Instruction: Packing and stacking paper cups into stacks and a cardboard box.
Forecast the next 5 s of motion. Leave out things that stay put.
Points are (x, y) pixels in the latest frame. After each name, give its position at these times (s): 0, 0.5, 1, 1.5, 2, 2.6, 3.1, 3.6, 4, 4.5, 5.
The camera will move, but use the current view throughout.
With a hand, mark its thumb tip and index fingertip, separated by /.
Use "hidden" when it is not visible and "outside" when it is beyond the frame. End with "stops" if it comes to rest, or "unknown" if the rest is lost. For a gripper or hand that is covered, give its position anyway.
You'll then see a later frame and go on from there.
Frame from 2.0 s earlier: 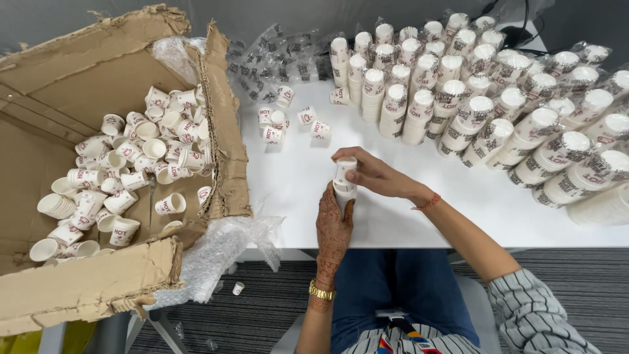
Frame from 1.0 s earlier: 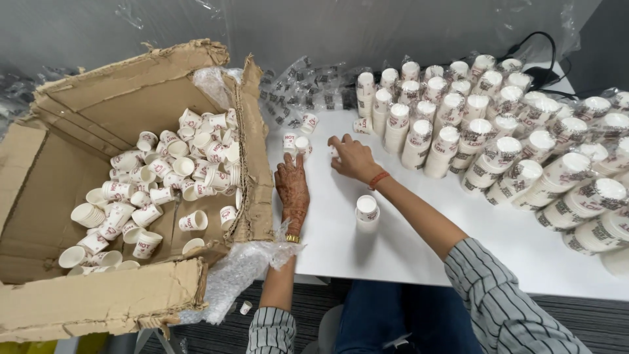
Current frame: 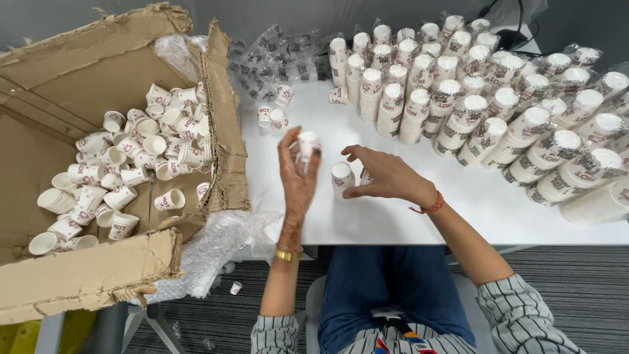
stack of paper cups: (343, 181) (345, 181) (342, 182) (340, 194) (347, 180) (347, 180) (347, 180) (347, 180) (344, 185) (347, 193) (347, 193)
pair of paper cups: (365, 176) (372, 178) (342, 173) hidden hidden hidden hidden hidden hidden hidden hidden
white paper cup: (308, 147) (344, 171) hidden hidden hidden hidden hidden hidden hidden hidden hidden
pair of paper cups: (271, 117) (271, 117) (271, 117) (271, 117) (271, 117) (274, 114) (338, 136) (346, 141) (352, 167) hidden hidden
white paper cup: (338, 95) (338, 95) (338, 95) (338, 95) (338, 95) (338, 95) (338, 95) (338, 95) (338, 95) (337, 96) (327, 109)
left hand: (319, 150)/(303, 134) (360, 179)/(347, 161) (367, 189)/(341, 165) (362, 191)/(335, 163) (316, 191)/(299, 165) (292, 125)/(272, 108) (356, 182)/(348, 156) (346, 161)/(338, 132) (360, 189)/(342, 157) (300, 109)/(282, 83) (293, 103)/(283, 86)
right hand: (344, 195)/(344, 155) (359, 210)/(356, 138) (343, 217)/(302, 124) (315, 194)/(344, 163) (373, 111)/(338, 123) (379, 207)/(378, 198) (378, 213)/(377, 202) (378, 215)/(378, 202) (376, 204)/(377, 189) (332, 116)/(321, 95) (331, 108)/(340, 102)

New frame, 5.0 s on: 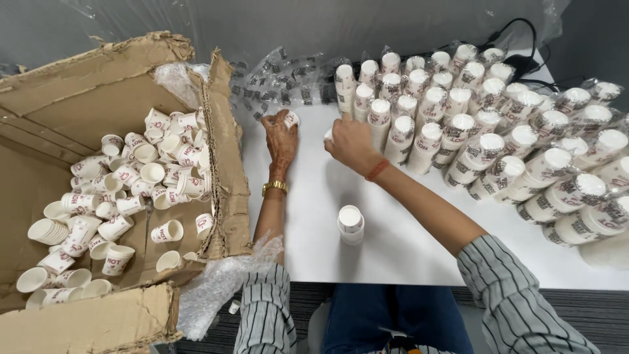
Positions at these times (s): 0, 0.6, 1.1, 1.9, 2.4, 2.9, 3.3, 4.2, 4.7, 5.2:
stack of paper cups: (351, 225) (350, 229) (349, 228) (339, 231) (339, 231) (339, 231) (339, 231) (339, 231) (341, 239) (344, 219)
white paper cup: (290, 120) (344, 228) (349, 226) hidden hidden hidden hidden hidden hidden hidden
clear printed plastic sleeve: hidden hidden hidden (318, 74) (343, 120) (354, 151) (331, 194) (327, 195) (333, 220) (346, 212)
left hand: (296, 127)/(285, 109) (349, 238)/(349, 208) (360, 228)/(348, 215) (320, 91)/(315, 81) (335, 129)/(329, 120) (332, 212)/(333, 202) (322, 235)/(322, 230) (321, 231)/(320, 234) (326, 251)/(324, 244) (324, 237)/(326, 227)
right hand: (334, 136)/(344, 129) (350, 253)/(350, 217) (349, 265)/(359, 232) (367, 251)/(370, 229) (383, 198)/(388, 176) (378, 205)/(374, 199) (360, 238)/(357, 243) (361, 234)/(361, 239) (359, 259)/(359, 260) (359, 255)/(360, 247)

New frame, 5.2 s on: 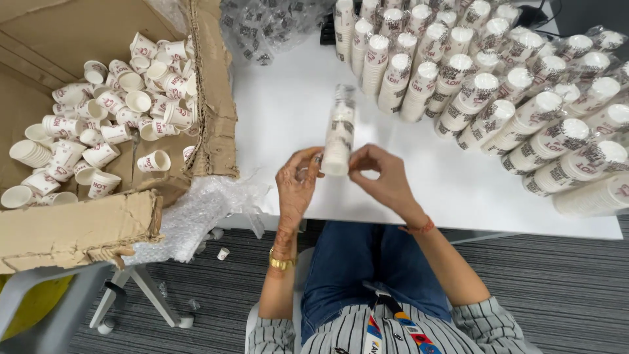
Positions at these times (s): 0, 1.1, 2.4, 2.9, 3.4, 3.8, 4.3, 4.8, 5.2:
stack of paper cups: (338, 146) (350, 157) (338, 188) (380, 204) (532, 160) (512, 147) stops
clear printed plastic sleeve: (340, 133) (349, 157) (338, 184) (381, 204) (533, 159) (512, 147) stops
left hand: (318, 158)/(320, 149) (332, 139)/(331, 125) (340, 218)/(336, 186) (354, 189)/(339, 172) (387, 193)/(386, 185) (420, 220)/(431, 206) (426, 212)/(451, 201) (428, 222)/(451, 205) (428, 223)/(448, 199)
right hand: (350, 173)/(352, 166) (377, 140)/(357, 126) (344, 210)/(342, 186) (389, 225)/(419, 195) (523, 171)/(575, 161) (497, 182)/(559, 168) (424, 207)/(437, 187) (365, 237)/(370, 210) (359, 238)/(365, 206)

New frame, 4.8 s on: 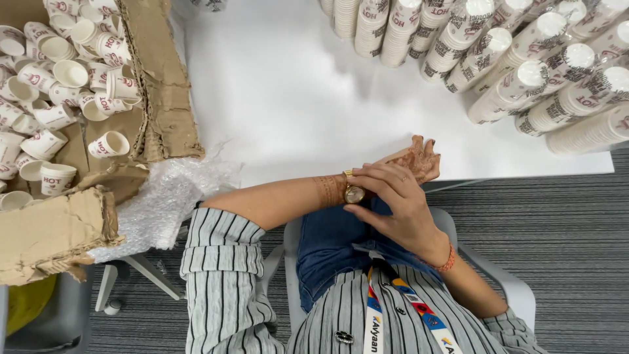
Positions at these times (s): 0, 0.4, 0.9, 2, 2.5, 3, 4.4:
handful of paper cups: hidden hidden hidden hidden (141, 63) (120, 51) (278, 75)
left hand: (417, 182)/(441, 163) (417, 183)/(438, 157) (368, 175)/(347, 150) (137, 59)/(82, 27) (144, 77)/(162, 58) (110, 32)/(112, 29) (149, 79)/(126, 74)
right hand: (349, 209)/(353, 180) (343, 211)/(347, 177) (389, 170)/(391, 150) (416, 166)/(414, 157) (418, 160)/(412, 156) (404, 167)/(399, 157) (402, 170)/(396, 159)

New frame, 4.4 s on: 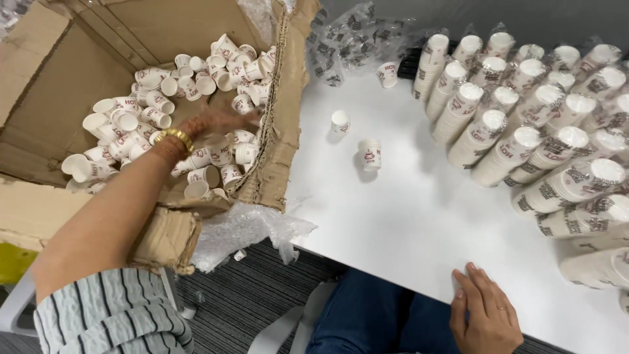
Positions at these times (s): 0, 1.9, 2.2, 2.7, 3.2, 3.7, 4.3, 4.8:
handful of paper cups: hidden (343, 59) (358, 106) stops
handful of paper cups: hidden hidden hidden hidden (226, 145) (236, 86) (404, 114) (414, 153)
left hand: (259, 120)/(242, 108) (358, 17)/(341, 9) (318, 34)/(301, 31) (238, 168)/(240, 153) (242, 159)/(233, 126) (250, 95)/(237, 73) (412, 137)/(408, 99) (426, 127)/(410, 127)
right hand: (465, 288)/(461, 273) (460, 285)/(458, 270) (460, 288)/(457, 271) (462, 286)/(458, 271) (458, 286)/(456, 270) (460, 290)/(457, 271) (451, 272)/(461, 253) (409, 180)/(438, 142)

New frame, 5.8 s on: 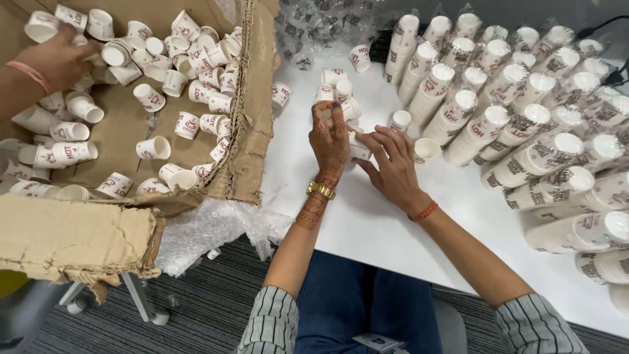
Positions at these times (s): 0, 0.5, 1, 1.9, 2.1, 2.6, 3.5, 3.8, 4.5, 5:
handful of paper cups: (336, 93) (336, 93) (336, 93) (322, 96) (318, 96) (339, 100) hidden hidden hidden hidden
handful of paper cups: (358, 147) (360, 141) (371, 151) hidden hidden hidden hidden hidden hidden hidden
short stack of paper cups: hidden hidden hidden hidden hidden hidden (331, 100) (297, 107) (340, 94) (341, 99)
left hand: (336, 106)/(334, 106) (356, 127)/(347, 130) (346, 120)/(348, 120) (321, 101)/(302, 90) (331, 102)/(307, 89) (328, 93)/(331, 83) (307, 91)/(309, 89) (288, 96)/(288, 92) (310, 95)/(318, 102) (321, 95)/(323, 100)
right hand: (358, 160)/(363, 135) (347, 157)/(362, 127) (359, 148)/(375, 121) (340, 120)/(338, 99) (337, 119)/(341, 98) (338, 98)/(344, 91) (329, 114)/(335, 85) (335, 72)/(340, 50) (334, 105)/(333, 81) (336, 119)/(337, 81)

